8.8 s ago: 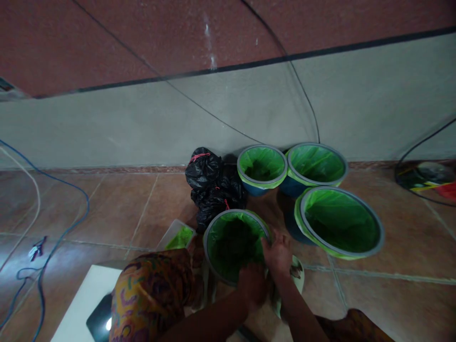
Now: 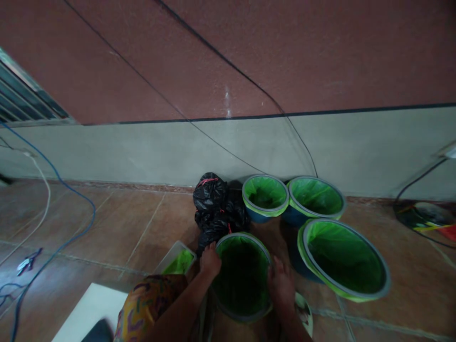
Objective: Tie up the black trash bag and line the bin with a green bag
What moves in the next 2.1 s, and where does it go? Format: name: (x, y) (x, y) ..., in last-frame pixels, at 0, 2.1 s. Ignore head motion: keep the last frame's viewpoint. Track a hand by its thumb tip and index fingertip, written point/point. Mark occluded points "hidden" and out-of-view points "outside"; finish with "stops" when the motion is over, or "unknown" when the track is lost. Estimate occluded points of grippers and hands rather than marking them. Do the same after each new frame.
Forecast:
left hand: (215, 256)/(214, 243) (213, 279)/(204, 265)
right hand: (272, 268)/(275, 257) (256, 291)/(257, 279)

